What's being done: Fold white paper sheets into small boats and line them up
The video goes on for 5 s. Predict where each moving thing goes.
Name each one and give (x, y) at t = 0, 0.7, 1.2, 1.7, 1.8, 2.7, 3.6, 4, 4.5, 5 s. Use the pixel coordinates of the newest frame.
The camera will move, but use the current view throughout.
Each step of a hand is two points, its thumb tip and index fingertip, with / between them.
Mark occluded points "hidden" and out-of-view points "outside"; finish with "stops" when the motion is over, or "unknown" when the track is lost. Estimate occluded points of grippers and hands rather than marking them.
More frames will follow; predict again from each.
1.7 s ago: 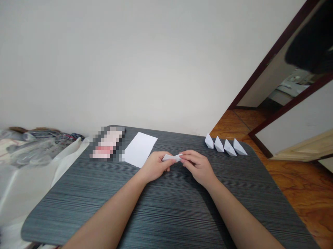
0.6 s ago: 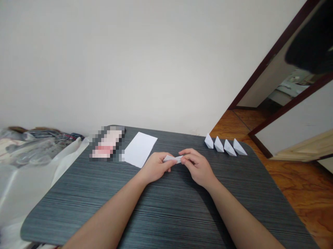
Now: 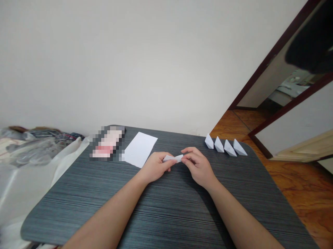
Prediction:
folded white paper: (173, 158) (173, 161) (173, 161) (173, 160) (173, 160) (173, 164) stops
left hand: (176, 160)/(175, 166) (176, 159)/(177, 162) (176, 160)/(177, 162) (175, 160)/(174, 155) (175, 161)/(175, 156) (176, 161)/(178, 165) (178, 162)/(178, 166) stops
right hand: (186, 159)/(183, 162) (188, 156)/(184, 156) (182, 163)/(181, 166) (182, 163)/(181, 165) (182, 162)/(181, 166) (182, 163)/(179, 162) (184, 164)/(177, 168) (184, 160)/(181, 166) (181, 165)/(181, 171) (180, 166)/(181, 172)

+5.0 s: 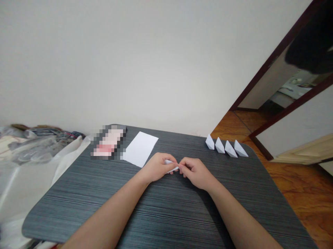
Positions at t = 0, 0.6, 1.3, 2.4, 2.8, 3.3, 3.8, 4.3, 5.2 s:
folded white paper: (172, 165) (173, 163) (173, 164) (172, 160) (182, 162) (179, 155) (178, 155) (177, 156) (173, 157)
left hand: (177, 165)/(178, 168) (176, 160)/(177, 161) (176, 161)/(177, 164) (172, 152)/(175, 152) (174, 156)/(175, 153) (172, 155)/(174, 158) (174, 157)/(176, 158) (173, 157)/(176, 158) (176, 159)/(177, 162)
right hand: (180, 166)/(181, 173) (184, 162)/(184, 170) (183, 162)/(182, 169) (179, 167)/(174, 155) (180, 168)/(174, 160) (187, 157)/(185, 156) (185, 158)/(187, 151) (186, 158)/(185, 157) (186, 162)/(180, 159)

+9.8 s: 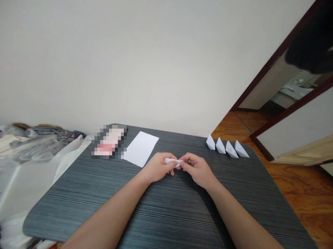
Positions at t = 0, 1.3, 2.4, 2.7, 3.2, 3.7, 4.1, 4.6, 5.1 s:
left hand: (178, 162)/(179, 166) (179, 161)/(179, 164) (178, 163)/(180, 168) (178, 164)/(179, 168) (178, 163)/(179, 166) (178, 164)/(179, 167) (177, 158)/(180, 162) (177, 159)/(179, 164) (175, 154)/(177, 160)
right hand: (181, 163)/(180, 164) (184, 166)/(178, 168) (181, 164)/(181, 171) (181, 166)/(181, 171) (181, 165)/(181, 171) (181, 164)/(181, 171) (184, 164)/(184, 170) stops

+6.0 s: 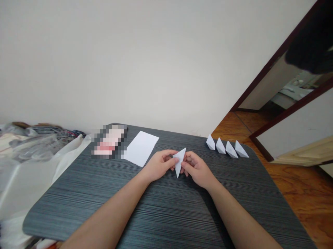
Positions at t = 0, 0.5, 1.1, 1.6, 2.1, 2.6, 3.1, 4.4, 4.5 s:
left hand: (179, 160)/(182, 156) (182, 169)/(183, 157) (181, 167)/(182, 153) (175, 156)/(177, 147) (174, 155)/(178, 154) (176, 156)/(175, 153) (179, 160)/(179, 152) (182, 170)/(181, 171) (182, 170)/(181, 172)
right hand: (182, 163)/(182, 161) (180, 164)/(181, 162) (183, 163)/(180, 160) (187, 160)/(181, 154) (188, 160)/(182, 153) (187, 159)/(184, 149) (185, 159)/(181, 158) (184, 160)/(182, 162) (184, 160)/(183, 164)

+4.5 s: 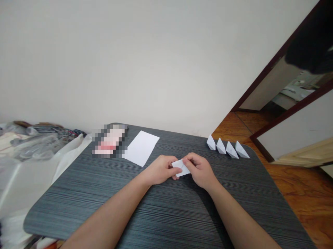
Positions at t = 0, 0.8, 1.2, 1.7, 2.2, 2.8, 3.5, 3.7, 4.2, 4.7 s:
folded white paper: (181, 167) (179, 162) (178, 160) (179, 161) (180, 160) (180, 157) (176, 164) (177, 166) (177, 164) (179, 161)
left hand: (182, 171)/(181, 172) (180, 165)/(180, 165) (179, 164)/(179, 164) (177, 157)/(178, 166) (178, 158)/(179, 164) (181, 167)/(181, 165) (178, 162)/(178, 168) (179, 160)/(179, 165) (178, 157)/(179, 161) (177, 157)/(179, 162)

